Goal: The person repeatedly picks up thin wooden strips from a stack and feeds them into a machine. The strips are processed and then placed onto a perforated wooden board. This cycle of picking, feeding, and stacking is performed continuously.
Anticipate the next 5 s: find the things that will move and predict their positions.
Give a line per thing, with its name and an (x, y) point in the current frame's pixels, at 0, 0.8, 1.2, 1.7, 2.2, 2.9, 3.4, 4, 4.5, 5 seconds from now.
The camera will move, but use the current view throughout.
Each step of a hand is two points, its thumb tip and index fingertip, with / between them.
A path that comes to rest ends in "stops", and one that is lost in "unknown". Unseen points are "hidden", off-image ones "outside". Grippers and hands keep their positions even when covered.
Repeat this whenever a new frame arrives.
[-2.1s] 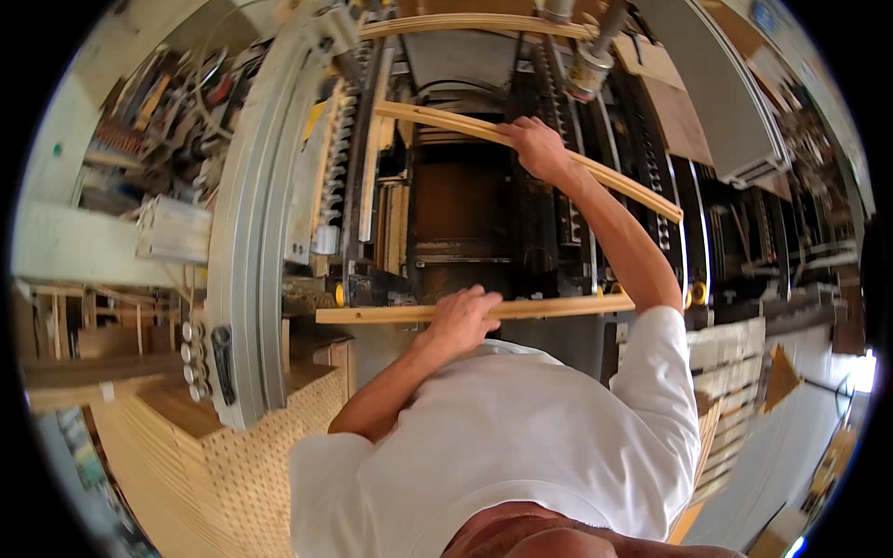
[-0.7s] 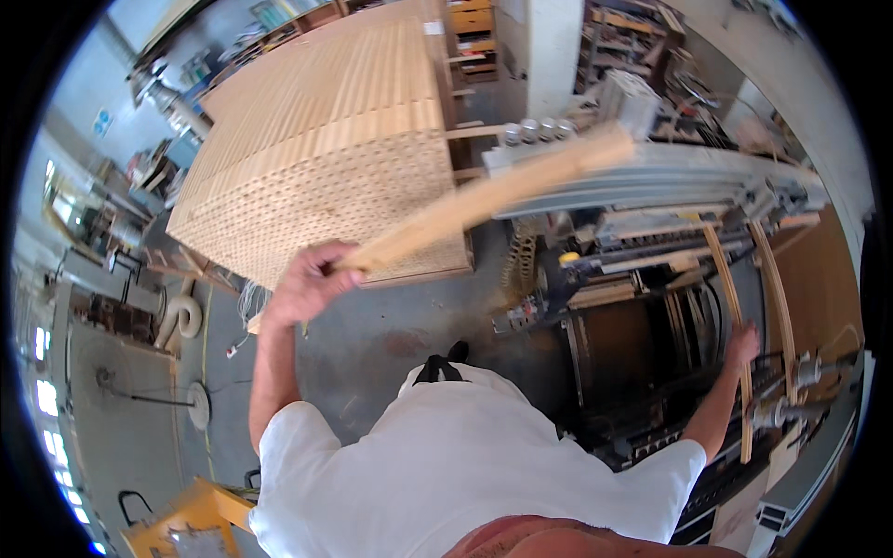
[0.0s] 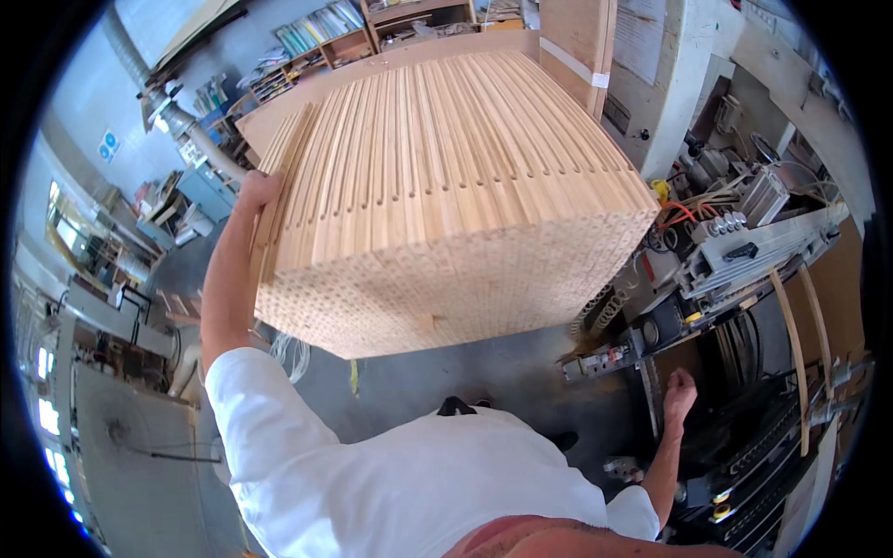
grooved wooden strip: (798, 360) (798, 360) (798, 360) (798, 360) (800, 370) (727, 428) (703, 430) (697, 404) (535, 235) (269, 194)
grooved wooden strip: hidden hidden outside outside outside (776, 415) (789, 365) (790, 364) (794, 362) (798, 359)
left hand: (280, 172)/(265, 181) (378, 69)/(378, 61) (613, 450)/(626, 438) (663, 459)/(670, 450) (784, 369)/(795, 355) (705, 447)/(712, 439) (674, 436)/(680, 422) (663, 414)/(665, 395) (493, 320)/(473, 303) (280, 179)/(267, 192)
right hand: (675, 375)/(677, 371) (607, 523)/(613, 521) outside outside outside (782, 416)/(787, 405) (792, 363)/(794, 361) (793, 361)/(794, 359) (792, 337)/(797, 333) (677, 355)/(680, 349)

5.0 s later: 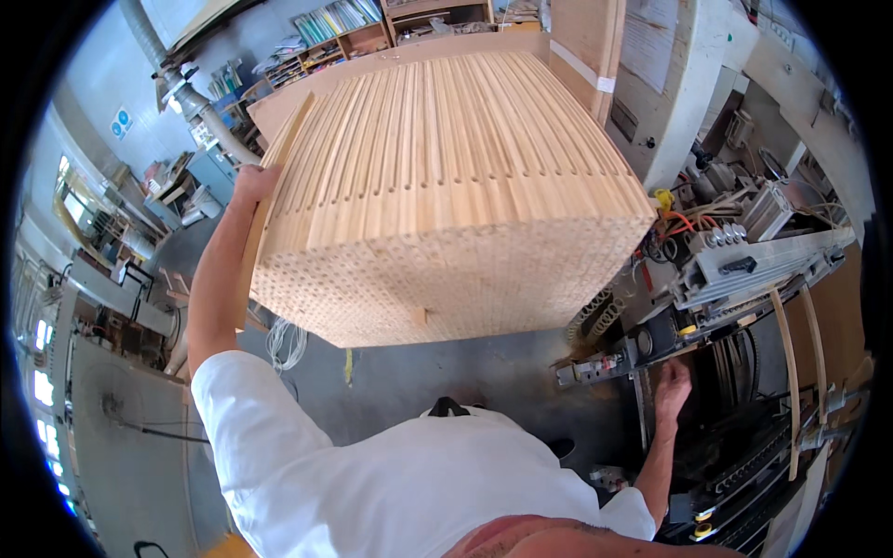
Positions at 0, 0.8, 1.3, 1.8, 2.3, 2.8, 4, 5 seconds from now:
grooved wooden strip: (268, 181) (254, 128) hidden hidden hidden hidden hidden hidden
grooved wooden strip: (793, 384) (793, 384) (793, 384) (793, 384) (793, 384) (768, 402) (642, 408) (253, 199)
grooved wooden strip: hidden hidden hidden outside outside (736, 531) (790, 379) (792, 379)
left hand: (279, 167)/(266, 179) (252, 116)/(247, 112) (565, 391)/(570, 386) (607, 479)/(611, 473) (763, 395)/(773, 385) (761, 408)/(768, 400) (628, 421)/(631, 404) (256, 187)/(255, 201)
right hand: (667, 365)/(671, 360) (604, 450)/(609, 446) outside outside outside (717, 548)/(735, 536) (785, 372)/(786, 368) (736, 346)/(738, 339)

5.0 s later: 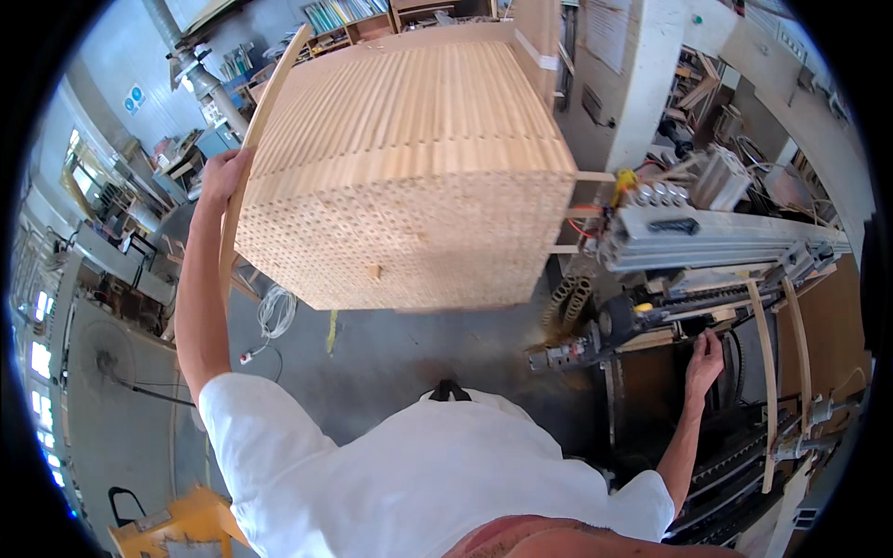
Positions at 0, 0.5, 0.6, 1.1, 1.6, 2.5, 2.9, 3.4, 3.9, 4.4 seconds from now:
grooved wooden strip: (246, 156) (275, 138) (283, 131) hidden hidden hidden hidden hidden hidden hidden
grooved wooden strip: (770, 384) (770, 384) (770, 384) (770, 384) (770, 384) (770, 384) (769, 394) (744, 403) (632, 430) (588, 417)
grooved wooden strip: hidden hidden hidden hidden outside outside outside outside (748, 428) (767, 395)
left hand: (249, 147)/(249, 160) (280, 130)/(270, 136) (293, 119)/(279, 127) (275, 77)/(275, 73) (524, 373)/(535, 365) (680, 430)/(684, 426) (760, 370)/(777, 361) (735, 407)/(744, 396) (623, 447)/(628, 437) (566, 415)/(575, 406)
right hand: (704, 336)/(707, 331) (577, 389)/(579, 387) (571, 403)/(578, 400) (541, 451)/(549, 448) outside outside outside outside (744, 405)/(754, 398) (759, 373)/(766, 366)

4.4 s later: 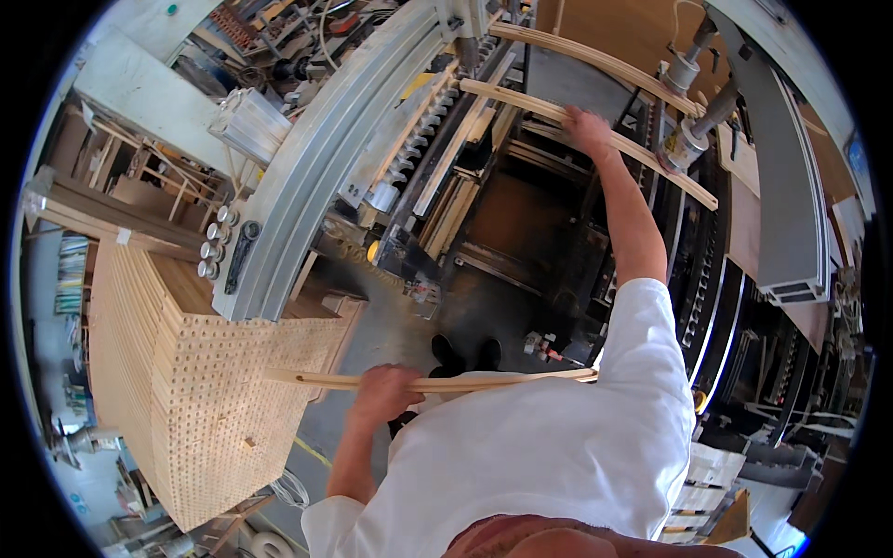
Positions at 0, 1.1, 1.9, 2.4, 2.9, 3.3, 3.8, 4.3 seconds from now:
grooved wooden strip: (433, 384) (276, 410) (138, 476) (135, 435) hidden hidden hidden hidden
grooved wooden strip: (566, 556) (566, 556) (566, 556) (566, 556) (566, 556) (557, 555) (552, 549) (600, 494)
left hand: (418, 399)/(418, 384) (284, 506)/(270, 492) (134, 469)/(139, 475) (124, 422)/(133, 429) (73, 375)/(68, 367) (423, 414)/(429, 397) (506, 317)/(510, 304) (605, 162)/(613, 134)
right hand: (566, 123)/(567, 109) (547, 101)/(563, 81) (402, 327)/(404, 324) (478, 403)/(485, 399) (511, 462)/(521, 452) (553, 549)/(560, 549) (549, 544)/(554, 543) (580, 504)/(601, 499)

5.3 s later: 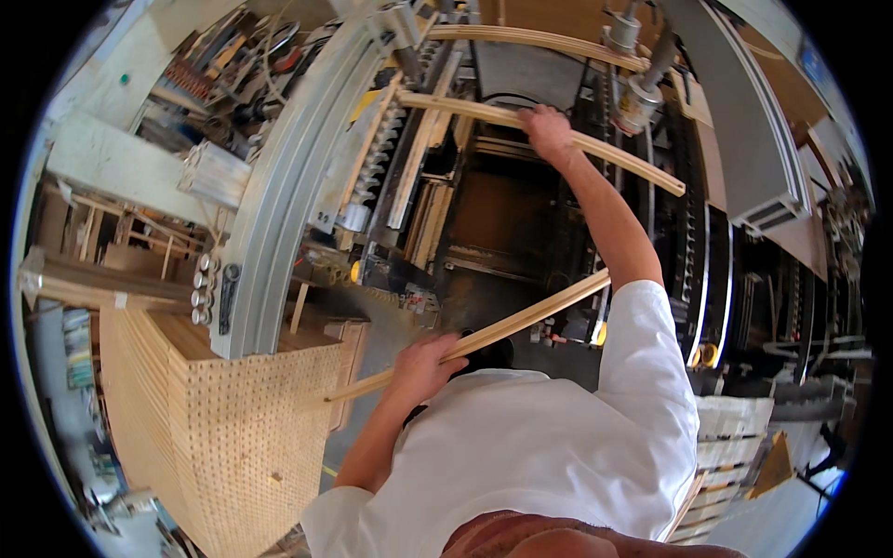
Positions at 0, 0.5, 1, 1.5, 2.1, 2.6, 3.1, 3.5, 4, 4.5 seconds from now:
grooved wooden strip: (467, 345) (414, 356) (392, 362) (203, 543) (176, 511) (167, 482) hidden hidden hidden hidden
grooved wooden strip: (551, 131) (546, 106) (549, 107) (533, 108) (546, 105) stops
left hand: (464, 363)/(457, 342) (422, 378)/(408, 364) (393, 402)/(377, 388) (208, 551)/(206, 542) (167, 512)/(172, 516) (154, 474)/(164, 481) (141, 506)/(127, 486) (477, 482)/(486, 467) (594, 518)/(607, 501) (611, 555)/(641, 554)
right hand: (534, 128)/(526, 117) (530, 108)/(533, 101) (531, 106)/(532, 99) (468, 109)/(472, 96) (404, 389)/(407, 387) (477, 418)/(480, 416) (457, 439)/(462, 429) (547, 511)/(553, 505) outside outside

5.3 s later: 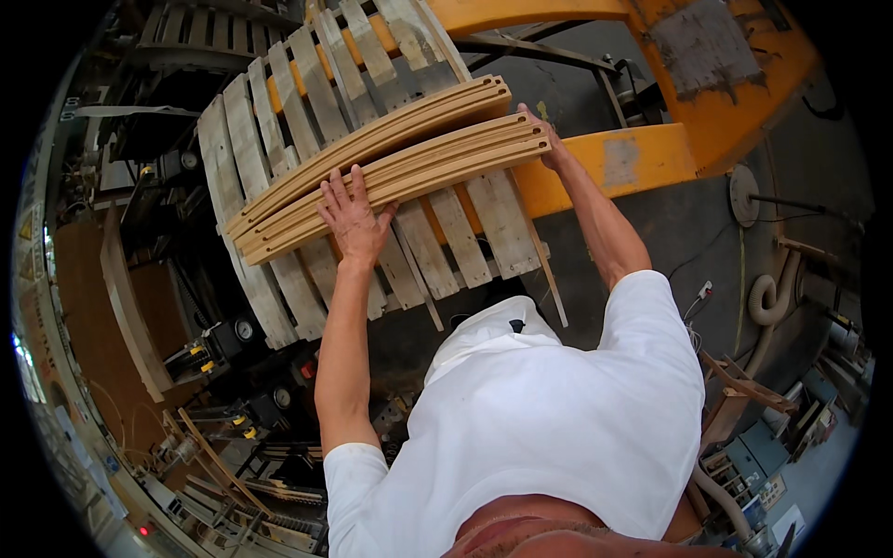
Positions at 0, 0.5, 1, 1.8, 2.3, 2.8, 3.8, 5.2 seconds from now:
grooved wooden strip: (219, 465) (219, 465) (219, 465) (219, 465) (219, 465) (219, 465) (286, 478) (351, 533)
grooved wooden strip: hidden hidden hidden (392, 214) (368, 232) (363, 224) (224, 455) (224, 454)
bundle of wooden strips: (391, 167) (385, 168) (386, 171) (388, 172) (360, 200) (333, 195) (333, 195) hidden
left hand: (391, 204)/(356, 165) (393, 203)/(355, 161) (392, 211)/(357, 166) (396, 221)/(361, 176) (392, 251)/(345, 216) (284, 431)/(269, 437) (284, 458)/(281, 463) (379, 527)/(388, 527)
right hand: (522, 105)/(505, 121) (511, 101)/(494, 108) (525, 107)/(511, 126) (552, 144)/(532, 157) (476, 154)/(473, 146) (373, 225)/(364, 217) (225, 455)/(223, 459) (227, 458)/(225, 454)

